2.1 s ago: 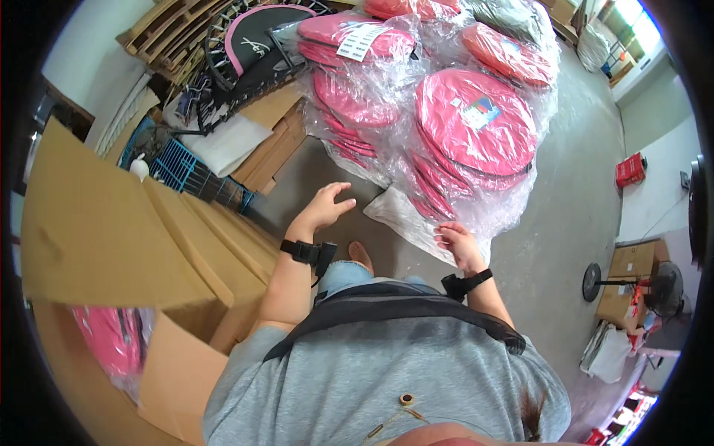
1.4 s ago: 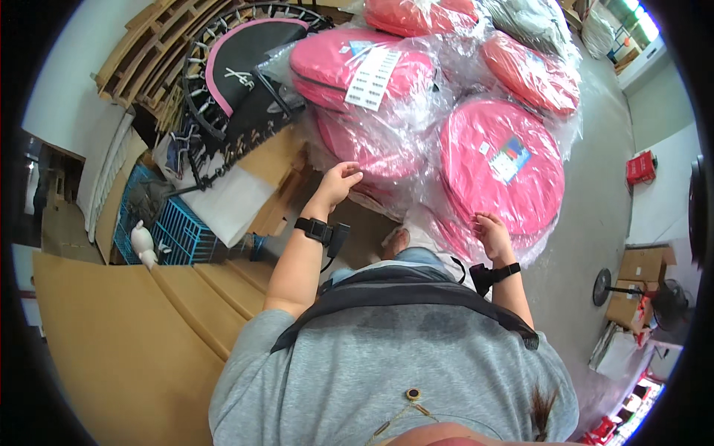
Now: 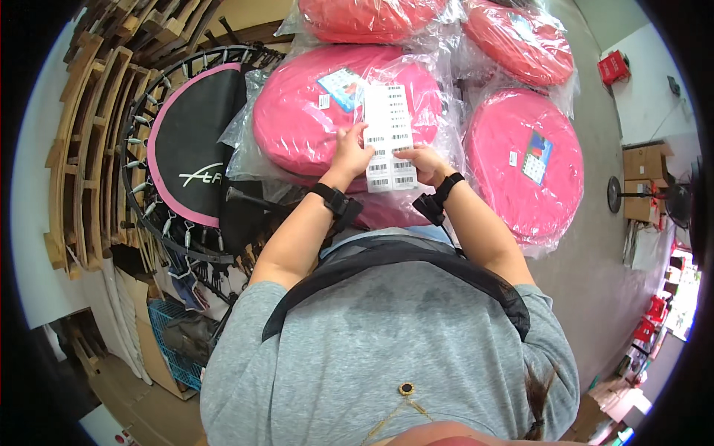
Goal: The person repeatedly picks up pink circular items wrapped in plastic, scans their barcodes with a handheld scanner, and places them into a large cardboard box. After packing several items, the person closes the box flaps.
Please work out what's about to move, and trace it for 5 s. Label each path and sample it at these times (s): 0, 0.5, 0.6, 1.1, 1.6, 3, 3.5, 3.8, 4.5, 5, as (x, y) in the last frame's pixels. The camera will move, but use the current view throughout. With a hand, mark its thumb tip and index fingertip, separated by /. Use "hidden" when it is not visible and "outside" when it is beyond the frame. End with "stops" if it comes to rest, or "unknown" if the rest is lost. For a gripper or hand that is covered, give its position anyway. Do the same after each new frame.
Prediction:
white barcode label sheet: (389, 137) (381, 132) (381, 133) (382, 133) (379, 134) stops
small barcode sticker: (376, 139) hidden hidden hidden (362, 131) (518, 148) (507, 146) stops
left hand: (370, 145)/(366, 126) (377, 151)/(373, 144) (376, 150)/(371, 145) (375, 149)/(372, 146) (358, 129)/(358, 130) (453, 231)/(451, 222) (444, 261)/(439, 250) (446, 256)/(442, 246) (458, 235)/(455, 226) (479, 182)/(459, 176)
right hand: (396, 152)/(389, 149) (385, 153)/(379, 151) (384, 154)/(378, 152) (384, 154)/(378, 150) (383, 153)/(378, 148) (517, 151)/(519, 145) (507, 147)/(505, 141) (510, 146)/(511, 131) (510, 142)/(508, 133) (556, 188)/(555, 182)

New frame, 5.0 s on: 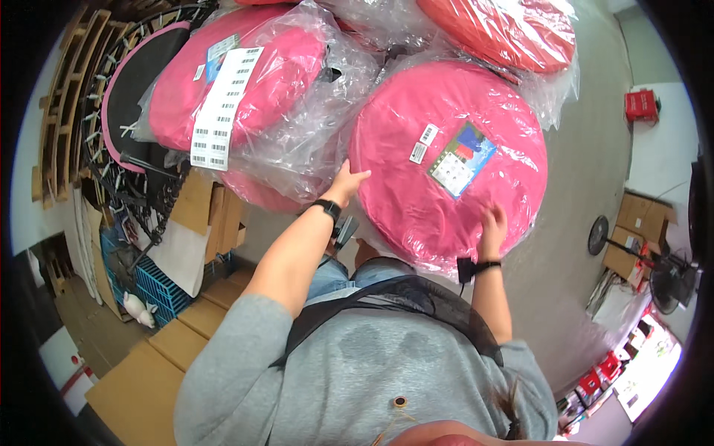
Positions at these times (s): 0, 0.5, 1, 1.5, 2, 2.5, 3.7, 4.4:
pink round item in plastic: (448, 164) (453, 161) (466, 225) outside outside outside (195, 435) outside
small barcode sticker: (428, 134) (448, 137) (456, 251) outside outside outside outside outside
left hand: (369, 172)/(355, 159) (386, 190)/(390, 179) (358, 393)/(366, 376) outside outside outside (205, 430)/(205, 428) outside
right hand: (488, 208)/(491, 199) (494, 240)/(485, 233) (471, 263)/(447, 252) (489, 352)/(475, 337) (466, 396)/(482, 377) outside (206, 440)/(200, 429) outside

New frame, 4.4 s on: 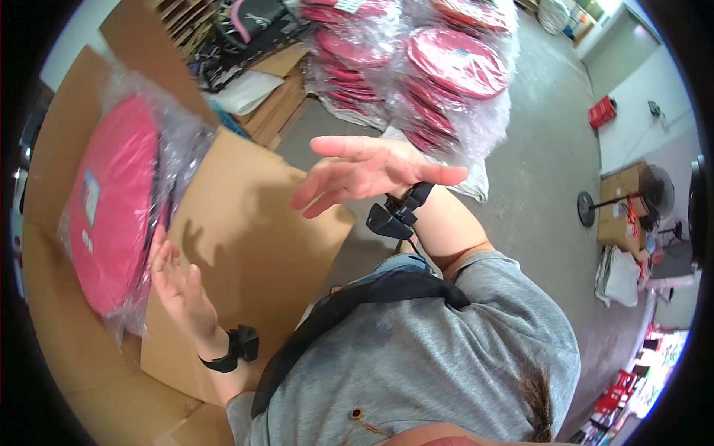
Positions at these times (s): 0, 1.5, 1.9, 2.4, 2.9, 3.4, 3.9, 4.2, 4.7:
left hand: (190, 266)/(164, 240) (409, 34)/(410, 35) (380, 14)/(381, 16) (335, 12)/(332, 13) (335, 8)/(332, 8) (339, 0)/outside (342, 3)/(342, 3) (342, 4)/(342, 5) outside/(335, 1)
right hand: (476, 174)/(310, 141) (405, 30)/(398, 32) (374, 13)/(369, 18) (360, 17)/(359, 23) (357, 7)/(353, 11) (345, 7)/(344, 8) (345, 8)/(344, 9) stops

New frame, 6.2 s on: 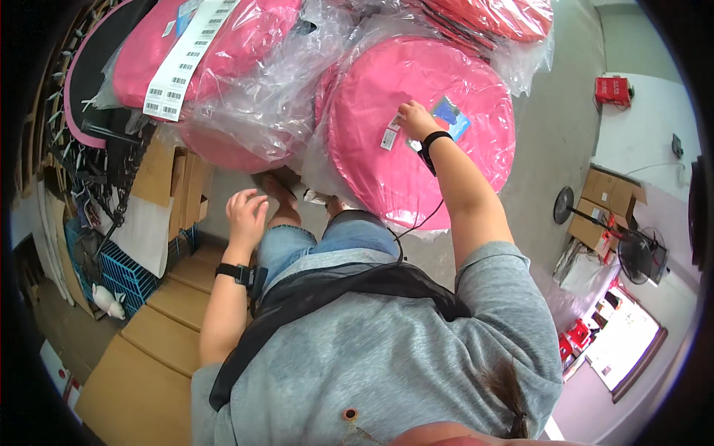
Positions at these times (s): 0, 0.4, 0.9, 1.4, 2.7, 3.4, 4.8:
pink round item in plastic: (422, 132) (422, 132) (422, 132) (422, 132) (471, 201) (428, 406) outside
small barcode sticker: (396, 120) (395, 121) (394, 121) (394, 121) hidden (434, 379) outside
left hand: (266, 204)/(264, 198) (267, 208)/(264, 203) (269, 212)/(266, 206) (302, 174)/(300, 168) (451, 278)/(460, 253) (397, 427)/(386, 422) outside
right hand: (399, 120)/(401, 112) (397, 120)/(399, 112) (403, 108)/(407, 99) (404, 124)/(404, 112) (463, 240)/(455, 231) (492, 305)/(505, 279) outside

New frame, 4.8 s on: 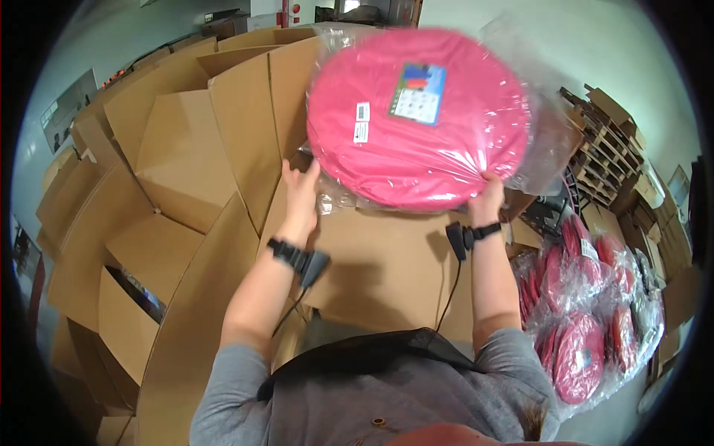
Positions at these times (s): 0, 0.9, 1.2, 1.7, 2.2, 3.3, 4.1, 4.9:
pink round item in plastic: (418, 119) (420, 100) (420, 100) (420, 100) (420, 100) hidden hidden hidden
large cardboard box: (385, 212) (395, 199) (407, 172) (409, 160) (412, 162) (407, 199) (411, 200) (406, 204)
left hand: (315, 164)/(286, 165) (291, 297)/(293, 296) (366, 195)/(348, 132) (371, 159)/(366, 138) (369, 163)/(366, 140) (318, 308)/(306, 286) (304, 208)/(296, 196) (306, 219)/(306, 208)
right hand: (483, 169)/(485, 161) (552, 313)/(554, 310) (470, 277)/(489, 249) (437, 173)/(456, 154) (445, 198)/(457, 168) (456, 303)/(477, 298) (495, 245)/(501, 242) (497, 245)/(495, 246)

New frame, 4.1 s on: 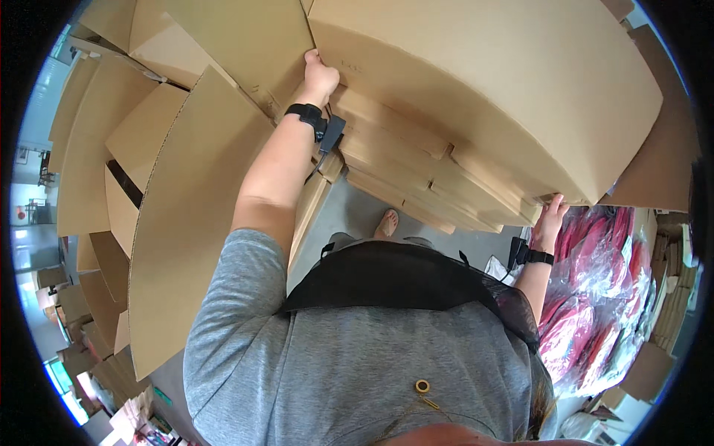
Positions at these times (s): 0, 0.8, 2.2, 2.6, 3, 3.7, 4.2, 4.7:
large cardboard box: (480, 89) (473, 93) (482, 103) (486, 100) (496, 94) stops
left hand: (332, 68)/(323, 52) (333, 81)/(336, 67) (313, 97)/(314, 80) (323, 100)/(323, 82) (327, 121)/(316, 93) (291, 313)/(289, 304) (309, 341)/(306, 335) (323, 398)/(321, 394)
right hand: (560, 195)/(565, 192) (561, 197)/(558, 193) (545, 210)/(542, 198) (547, 210)/(546, 198) (516, 224)/(537, 225) (453, 379)/(456, 370) (480, 331)/(483, 322) (469, 321)/(470, 316)

